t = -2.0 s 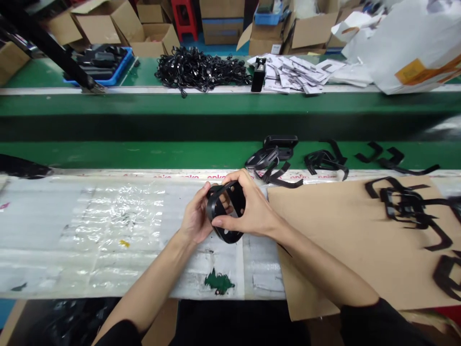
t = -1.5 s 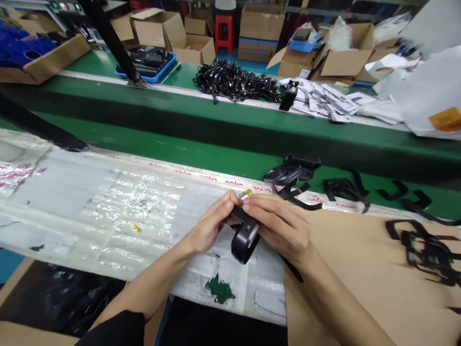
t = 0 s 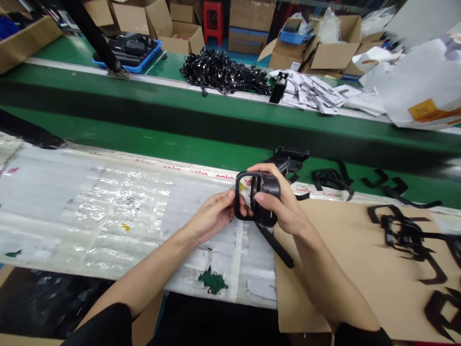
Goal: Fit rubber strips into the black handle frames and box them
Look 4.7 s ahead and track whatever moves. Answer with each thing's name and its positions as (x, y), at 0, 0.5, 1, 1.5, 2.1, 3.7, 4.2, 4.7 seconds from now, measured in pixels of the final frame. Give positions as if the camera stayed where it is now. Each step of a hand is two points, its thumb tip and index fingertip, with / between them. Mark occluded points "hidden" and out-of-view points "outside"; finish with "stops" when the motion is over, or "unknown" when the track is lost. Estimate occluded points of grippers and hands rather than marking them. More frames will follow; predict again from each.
black handle frame: (258, 198) (263, 196) (263, 195) (235, 214) (226, 204) (230, 203) (246, 219) (233, 209)
yellow-tipped mallet: (264, 229) (264, 229) (264, 229) (264, 229) (270, 219) hidden (287, 218) hidden
left hand: (237, 190)/(244, 205) (241, 203)/(241, 209) (239, 195)/(243, 198) (234, 184)/(226, 199) (225, 186)/(209, 201) (224, 186)/(212, 204) (236, 182)/(228, 207) (229, 187)/(216, 203)
right hand: (253, 192)/(253, 173) (265, 188)/(255, 170) (262, 186)/(259, 171) (230, 237)/(239, 183) (275, 238)/(269, 235) unknown

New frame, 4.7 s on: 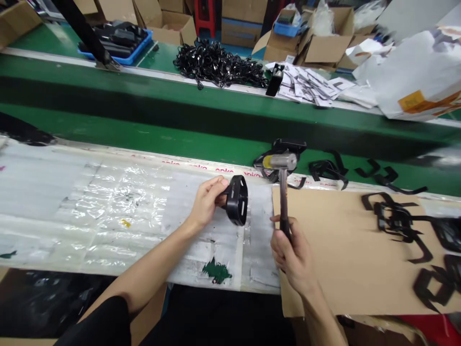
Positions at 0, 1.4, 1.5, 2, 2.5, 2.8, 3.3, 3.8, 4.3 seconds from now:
black handle frame: (236, 200) (234, 189) (233, 188) (237, 184) (237, 184) (239, 187) (236, 196) (236, 198) (234, 200)
yellow-tipped mallet: hidden (271, 224) (279, 224) (285, 232) (283, 249) (271, 244) (267, 232) (291, 230) (263, 239)
left hand: (231, 178)/(218, 195) (226, 171)/(218, 191) (219, 164)/(216, 186) (221, 167)/(219, 183) (223, 168)/(221, 184) (224, 170)/(220, 187) (231, 178)/(221, 197) (229, 181)/(223, 201) (229, 184)/(224, 203)

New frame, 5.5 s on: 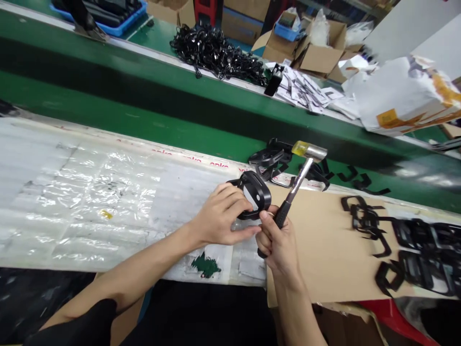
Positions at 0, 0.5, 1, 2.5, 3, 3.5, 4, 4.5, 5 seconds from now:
black handle frame: (251, 194) (235, 191) (240, 191) (226, 189) (221, 187) (239, 165) (242, 169) (239, 194) (237, 221)
yellow-tipped mallet: (291, 196) (263, 217) (257, 230) (273, 222) (274, 214) stops
left hand: (256, 225)/(249, 215) (231, 179)/(217, 194) (239, 182)/(222, 198) (216, 155)/(202, 183) (200, 145)/(198, 180) (239, 186)/(235, 183) (239, 190)/(233, 182) unknown
right hand: (262, 211)/(265, 213) (271, 232)/(261, 231) (265, 247)/(255, 242) (274, 239)/(272, 236) (244, 213)/(241, 197) (245, 187)/(243, 183) (241, 190)/(240, 187) (256, 186)/(260, 172) (244, 197)/(242, 198)

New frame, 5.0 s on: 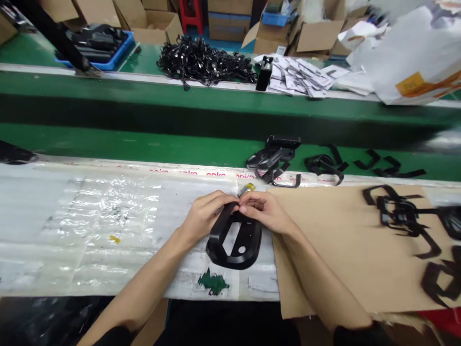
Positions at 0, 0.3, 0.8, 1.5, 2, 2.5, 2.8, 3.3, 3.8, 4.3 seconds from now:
black handle frame: (235, 236) (235, 240) (231, 245) (238, 246) (232, 241) (231, 239) (230, 234) (262, 213) (265, 207) (249, 219)
left hand: (235, 209)/(239, 204) (244, 215)/(238, 222) (243, 217)/(241, 204) (235, 218)/(239, 215) (232, 218)/(235, 214) (236, 213)/(237, 214) (235, 209)/(230, 216) (238, 208)/(236, 202) (235, 203)/(239, 207) (223, 187)/(237, 192)
right hand: (239, 210)/(240, 210) (241, 226)/(252, 226) (240, 225)/(254, 225) (239, 213)/(232, 206) (241, 214)/(230, 206) (242, 210)/(234, 206) (244, 205)/(238, 200) (236, 205)/(232, 219) (238, 211)/(233, 221) (246, 196)/(242, 196)

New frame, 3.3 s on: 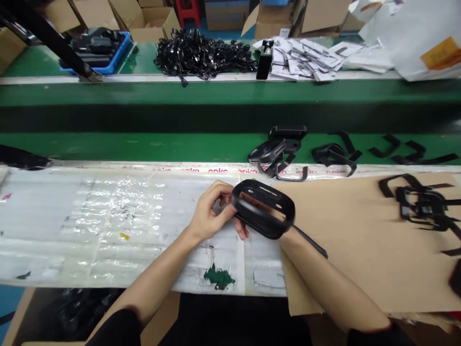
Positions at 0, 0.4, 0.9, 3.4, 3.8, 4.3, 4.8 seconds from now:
black handle frame: (263, 209) (266, 202) (251, 215) hidden hidden hidden hidden
black rubber strip: (292, 179) (292, 179) (292, 179) (292, 179) (292, 179) (290, 178) (312, 143)
left hand: (238, 204)/(236, 198) (234, 199)/(239, 203) (221, 183)/(237, 188) (235, 191)/(236, 193) (240, 195)/(241, 195) (240, 193)/(241, 195) (263, 158)/(261, 153)
right hand: (236, 201)/(234, 216) (238, 207)/(234, 217) (246, 192)/(243, 191) unknown

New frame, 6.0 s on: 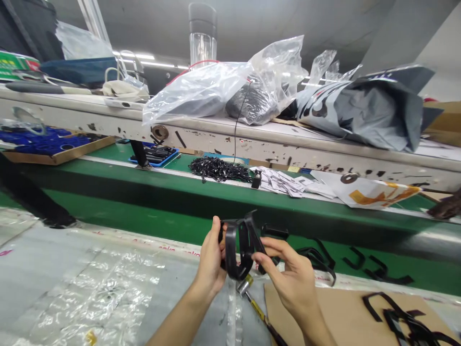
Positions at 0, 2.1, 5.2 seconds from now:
black rubber strip: (255, 238) hidden (249, 286)
left hand: (219, 215)/(225, 238) (114, 112)/(124, 101) unknown

